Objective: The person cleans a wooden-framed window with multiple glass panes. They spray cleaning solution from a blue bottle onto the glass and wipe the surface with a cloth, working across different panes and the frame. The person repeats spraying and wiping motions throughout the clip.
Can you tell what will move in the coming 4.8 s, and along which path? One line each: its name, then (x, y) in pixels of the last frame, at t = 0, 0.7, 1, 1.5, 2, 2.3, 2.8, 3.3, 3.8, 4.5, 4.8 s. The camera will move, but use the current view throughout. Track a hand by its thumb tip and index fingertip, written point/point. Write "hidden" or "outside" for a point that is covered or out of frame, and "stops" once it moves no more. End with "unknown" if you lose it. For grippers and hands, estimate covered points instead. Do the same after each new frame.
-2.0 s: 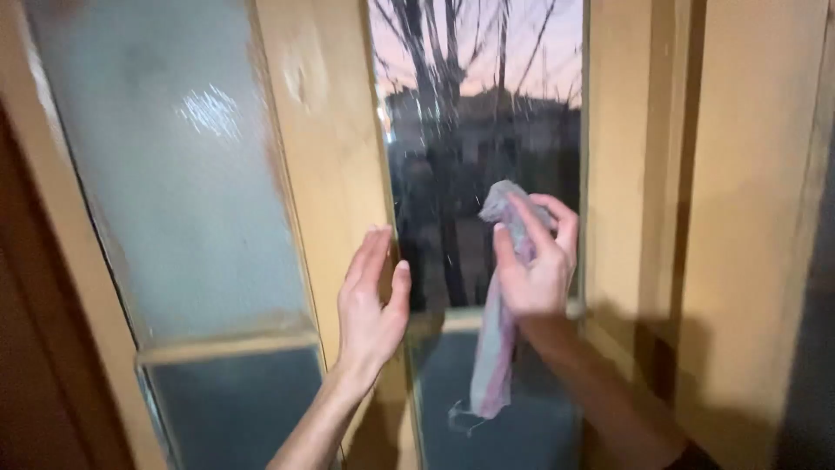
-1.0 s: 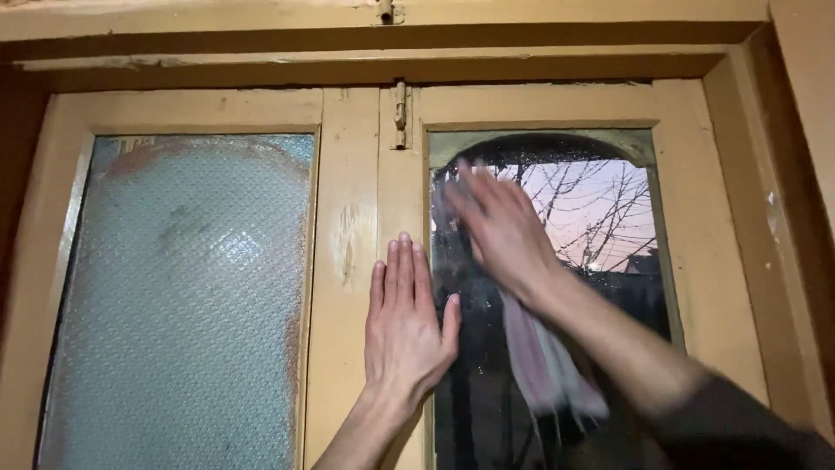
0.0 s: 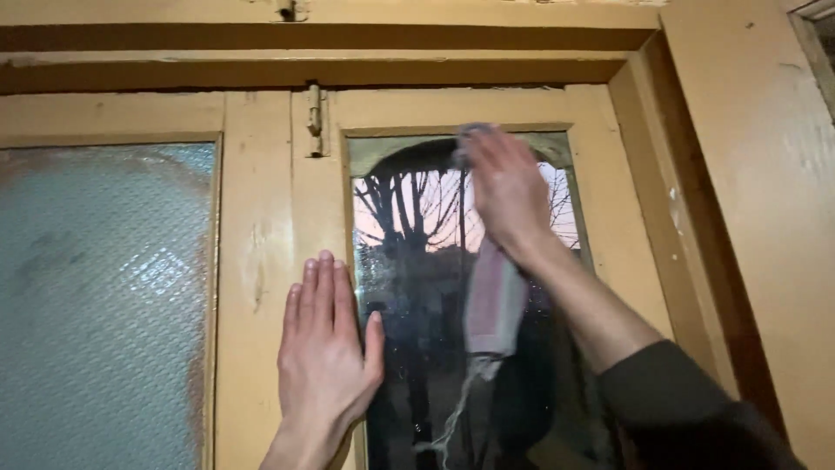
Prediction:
grey and pink cloth: (493, 287) (544, 411) (473, 321) (394, 404) outside (534, 456) (562, 380) (434, 312) (519, 324) (458, 394) outside
left hand: (377, 314)/(339, 263) (367, 315)/(338, 263) (363, 313)/(339, 266) (358, 310)/(331, 260) (345, 311)/(322, 255) (344, 312)/(320, 251) (341, 325)/(312, 262) (344, 331)/(322, 272) (361, 330)/(333, 271) (349, 334)/(328, 270) (343, 332)/(327, 270)
right hand: (480, 173)/(453, 151) (511, 272)/(517, 231) (383, 250)/(373, 207) (393, 463)/(376, 422) outside outside (545, 247)/(540, 212) (379, 161)/(359, 151) (514, 183)/(509, 150) (390, 252)/(360, 211) (392, 334)/(366, 286)

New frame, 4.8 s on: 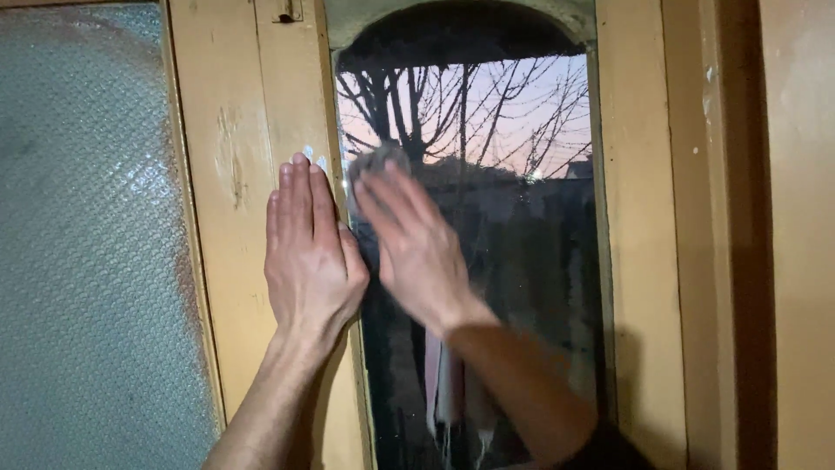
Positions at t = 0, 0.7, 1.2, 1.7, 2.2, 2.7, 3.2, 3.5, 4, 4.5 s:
grey and pink cloth: (441, 366) (409, 397) (570, 331) (541, 239) (423, 367) (382, 412) outside (405, 366) (384, 323) (488, 360)
left hand: (337, 230)/(316, 168) (337, 227)/(317, 171) (331, 232)/(313, 177) (343, 239)/(316, 180) (336, 236)/(316, 185) (340, 367)/(308, 302) (346, 368)/(308, 309) (333, 380)/(306, 316) (340, 388)/(309, 326) (324, 371)/(300, 318)
right hand: (385, 233)/(358, 185) (408, 439)/(392, 412) (564, 370)/(564, 333) (545, 85)/(546, 46) (359, 215)/(339, 185) outside/(349, 453) (571, 381)/(572, 338) (412, 414)/(391, 380) (401, 376)/(366, 334) (392, 289)/(371, 247)

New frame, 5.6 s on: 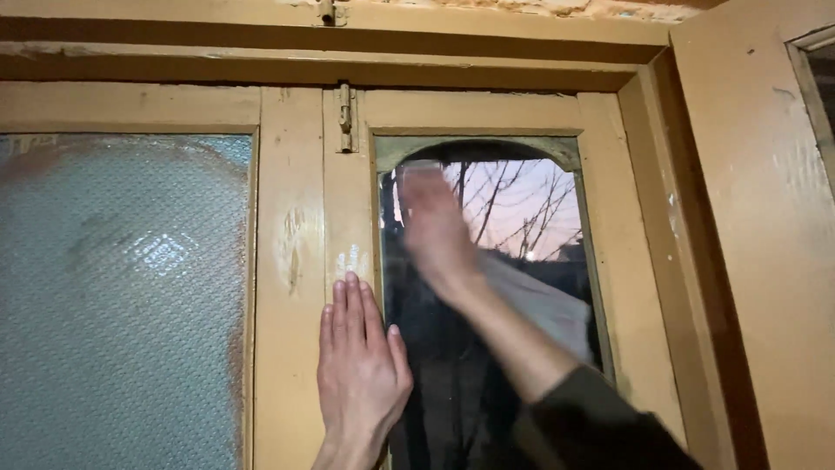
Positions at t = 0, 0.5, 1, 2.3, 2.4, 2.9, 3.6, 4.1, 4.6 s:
grey and pink cloth: (522, 287) (544, 269) (469, 302) (504, 400) (484, 402) (489, 330) (434, 421) outside outside
left hand: (394, 329)/(364, 284) (394, 331)/(366, 284) (384, 336)/(364, 290) (381, 335)/(369, 289) (378, 337)/(369, 291) (388, 331)/(371, 288) (384, 413)/(346, 353) stops
right hand: (432, 205)/(419, 176) (499, 193)/(469, 161) (391, 239)/(375, 206) (423, 331)/(421, 289) (418, 339)/(400, 305) (481, 378)/(470, 335) (444, 468)/(415, 429) outside/(507, 435) outside

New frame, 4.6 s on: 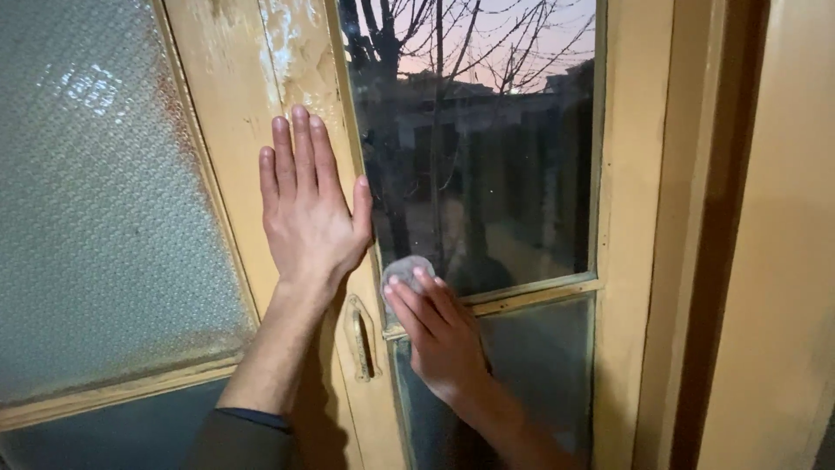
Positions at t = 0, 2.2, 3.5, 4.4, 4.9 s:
grey and pink cloth: (407, 277) outside outside outside outside
left hand: (363, 177)/(314, 117) outside outside outside outside
right hand: (417, 308)/(387, 289) outside outside outside outside

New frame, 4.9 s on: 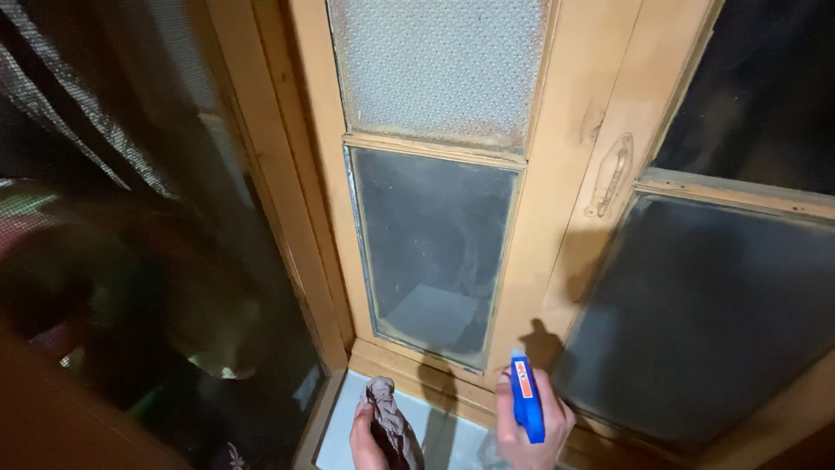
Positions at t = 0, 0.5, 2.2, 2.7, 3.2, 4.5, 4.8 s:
grey and pink cloth: (393, 424) (386, 441) (399, 382) (379, 290) (412, 254) (407, 222) (404, 226)
blue spray bottle: (522, 411) (487, 455) hidden (609, 433) stops
left hand: (366, 405)/(368, 394) (358, 418)/(368, 402) (385, 360)/(372, 344) (409, 278)/(398, 266) (470, 252)/(475, 236) (400, 156)/(384, 141) (475, 180)/(457, 156)
right hand: (499, 380)/(515, 374) (468, 434)/(472, 435) unknown

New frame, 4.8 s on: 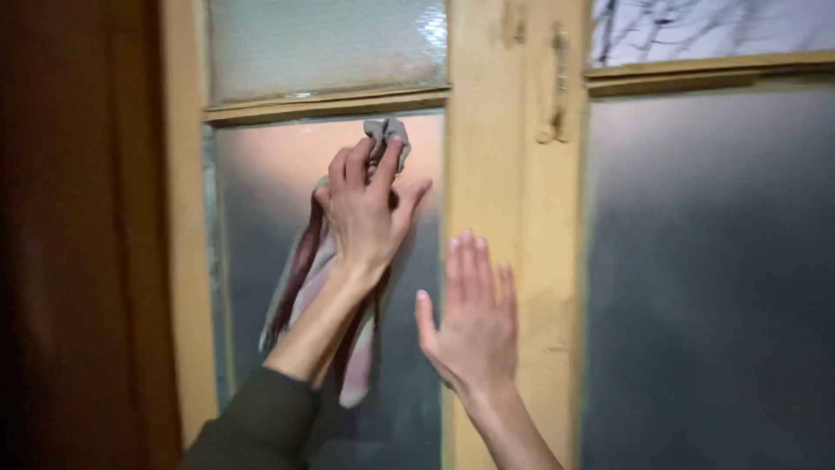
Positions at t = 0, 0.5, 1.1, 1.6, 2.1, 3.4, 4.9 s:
grey and pink cloth: (326, 261) (305, 241) (335, 240) (367, 289) (375, 422) (259, 260) (357, 341)
left hand: (424, 184)/(398, 142) (400, 184)/(392, 150) (411, 152)/(412, 134) (447, 222)/(445, 197) (437, 418)/(430, 395) (255, 163)/(243, 150) (421, 273)/(422, 247)
right hand: (424, 294)/(456, 239) (438, 315)/(477, 255) (447, 314)/(480, 258) (458, 314)/(480, 261) (466, 312)/(476, 260) (461, 325)/(474, 274) (454, 338)/(461, 290)

